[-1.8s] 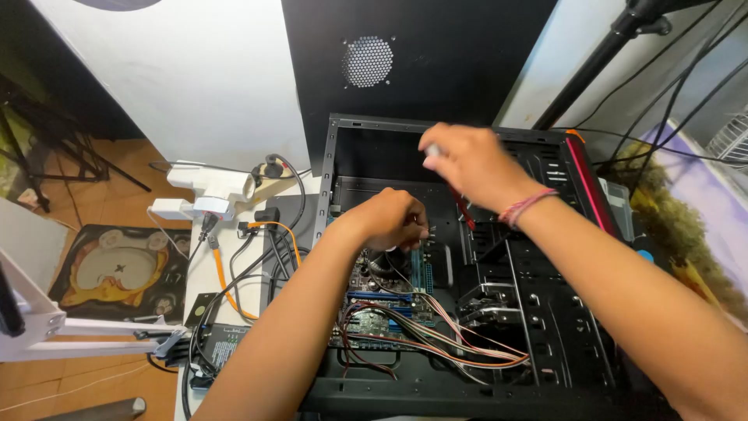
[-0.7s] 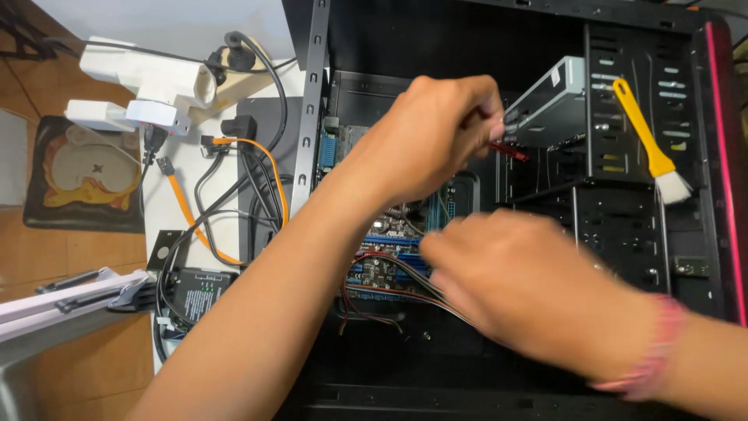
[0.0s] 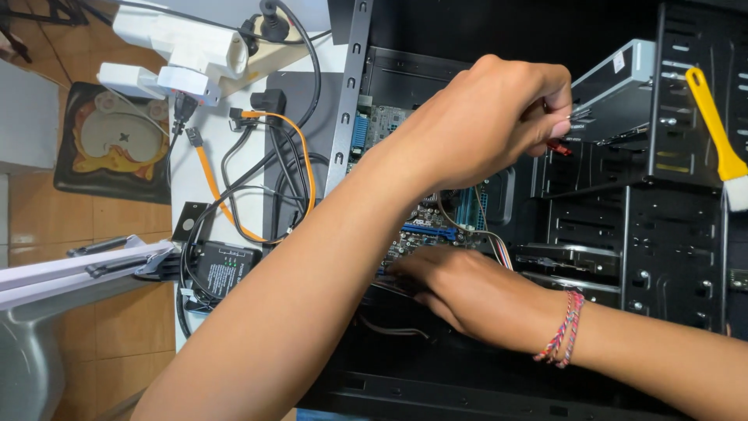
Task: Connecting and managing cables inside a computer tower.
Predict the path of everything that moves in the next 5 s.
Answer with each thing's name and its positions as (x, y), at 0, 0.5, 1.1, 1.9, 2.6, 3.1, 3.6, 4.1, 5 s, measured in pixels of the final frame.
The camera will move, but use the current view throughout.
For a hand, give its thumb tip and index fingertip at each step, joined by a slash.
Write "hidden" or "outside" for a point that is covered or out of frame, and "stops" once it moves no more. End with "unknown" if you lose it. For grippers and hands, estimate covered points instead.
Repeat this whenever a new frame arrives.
thin red-and-white front-panel wire bundle: (464, 229) (473, 238) (464, 251) (462, 240) (484, 251) (489, 250) (491, 255) (501, 248) (506, 224)
multicolored ribbon cable bundle: (389, 287) (383, 338) (394, 307) (430, 299) (483, 324) stops
left hand: (567, 120)/(546, 123) (557, 135)/(546, 137) (511, 182)/(505, 192) (511, 178)/(506, 189) (530, 176)/(512, 178) (531, 180)/(519, 150) (535, 187)/(523, 152) (475, 223)/(426, 215) (420, 269)/(415, 267)
right hand: (428, 298)/(393, 268) (426, 342)/(388, 328) (413, 320)/(446, 315) (448, 296)/(459, 293) (541, 186)/(551, 171) (535, 190)/(526, 197) (530, 205)/(517, 210) (529, 181)/(509, 193) (520, 187)/(501, 195)

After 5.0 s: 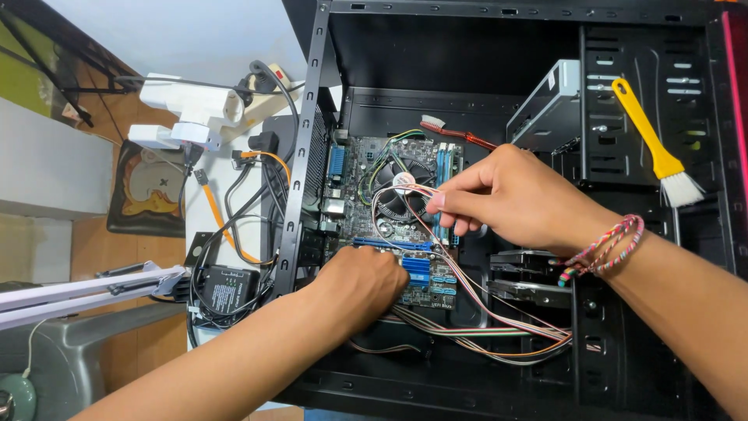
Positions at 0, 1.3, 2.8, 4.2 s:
thin red-and-white front-panel wire bundle: (435, 237) (427, 252) (402, 238) (407, 239)
left hand: (386, 284)/(384, 282) (370, 304)/(376, 300) (345, 309)/(374, 245) (354, 299)/(380, 240)
right hand: (440, 205)/(432, 212) (412, 229)/(420, 235) (412, 228)/(404, 235) (426, 241)/(416, 249)

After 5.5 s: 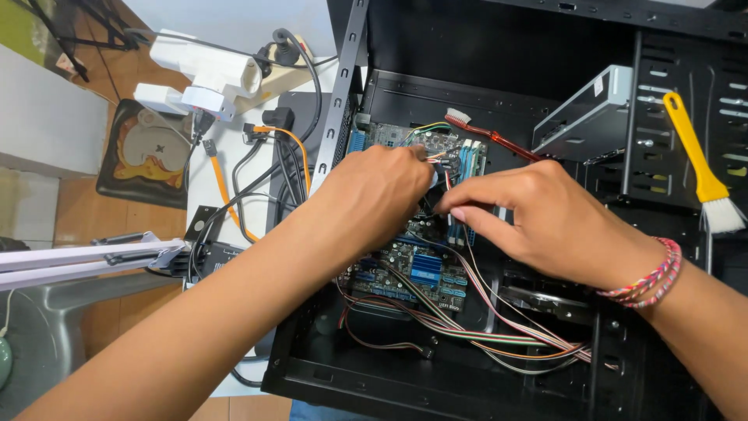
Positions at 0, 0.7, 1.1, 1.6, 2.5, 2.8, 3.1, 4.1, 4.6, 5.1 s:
thin red-and-white front-panel wire bundle: (450, 193) (423, 192) (403, 201) (390, 208) stops
left hand: (408, 196)/(406, 186) (393, 261)/(387, 270) (394, 290)/(385, 289) (388, 317)/(384, 304) (382, 322)/(381, 302) (386, 317)/(381, 303) stops
right hand: (460, 217)/(446, 207) (468, 252)/(459, 247) (449, 281)/(435, 277) (436, 290)/(433, 287) (434, 292)/(437, 291) (435, 293)/(439, 293) (432, 292)/(442, 293) (433, 305)/(446, 305) (434, 300)/(441, 301) (431, 299)/(431, 298)

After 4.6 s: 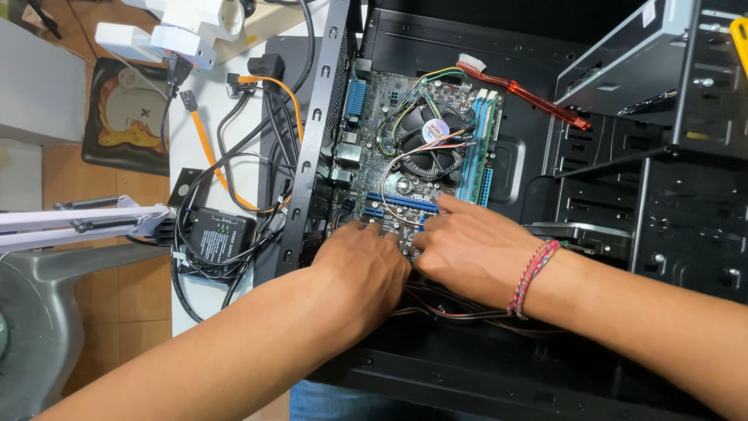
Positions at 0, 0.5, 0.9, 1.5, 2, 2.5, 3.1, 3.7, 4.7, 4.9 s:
left hand: (389, 284)/(379, 278) (389, 283)/(377, 277) (389, 283)/(379, 278) (392, 279)/(380, 277) (390, 280)/(382, 273) (389, 283)/(379, 277) (393, 286)/(384, 276) (389, 294)/(387, 273) (390, 303)/(386, 286) (389, 310)/(391, 286)
right hand: (440, 268)/(449, 269) (437, 267)/(437, 266) (437, 257)/(427, 251) (439, 257)/(440, 257) (436, 266)/(446, 266) (434, 271)/(443, 269) (440, 259)/(451, 261) (440, 256)/(451, 260) (438, 256)/(435, 259) (435, 257)/(427, 259)

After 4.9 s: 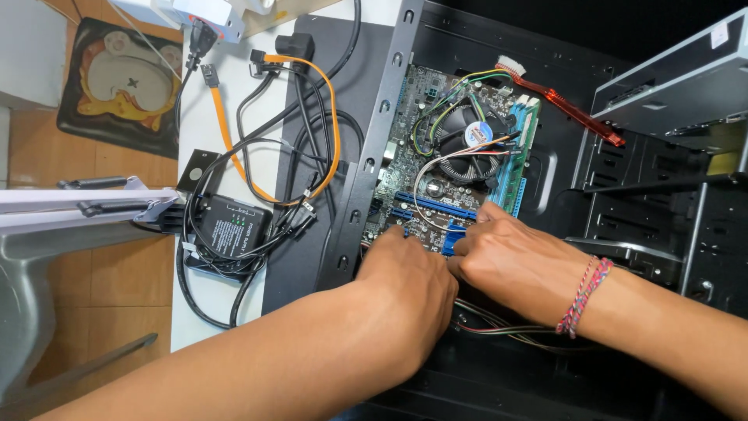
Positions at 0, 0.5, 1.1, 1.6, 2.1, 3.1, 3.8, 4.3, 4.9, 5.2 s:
left hand: (427, 328)/(425, 301) (410, 348)/(417, 298) (415, 348)/(417, 304) (420, 345)/(418, 301) (414, 348)/(419, 299) (413, 349)/(418, 299) (414, 350)/(420, 297) (409, 353)/(420, 298) (408, 354)/(418, 299) (406, 358)/(418, 299)
right hand: (475, 274)/(464, 274) (472, 276)/(469, 277) (478, 283)/(476, 280) (478, 284)/(477, 283) (481, 286)/(480, 283) (482, 284)/(479, 282) (484, 287)/(480, 284) (487, 285)/(492, 285) (480, 286)/(482, 285) (483, 286)/(491, 286)

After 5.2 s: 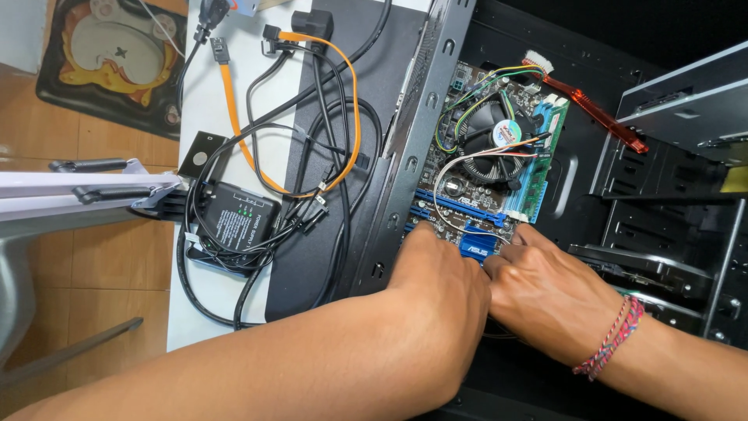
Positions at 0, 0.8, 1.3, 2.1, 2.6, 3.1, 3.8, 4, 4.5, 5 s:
thin red-and-white front-panel wire bundle: (443, 171) (445, 170) (446, 169) (452, 163) (471, 154) (469, 151) (466, 148) (465, 147) (472, 147) (473, 147)
left hand: (432, 372)/(442, 307) (436, 365)/(447, 306) (439, 346)/(442, 303) unknown
right hand: (508, 296)/(516, 296) (502, 293)/(500, 287) (512, 286)/(506, 281) (505, 292)/(524, 289) (511, 291)/(526, 291) (519, 289)/(519, 287) (511, 279)/(516, 277) (513, 277)/(513, 277) (497, 282)/(510, 274) (505, 286)/(508, 272)

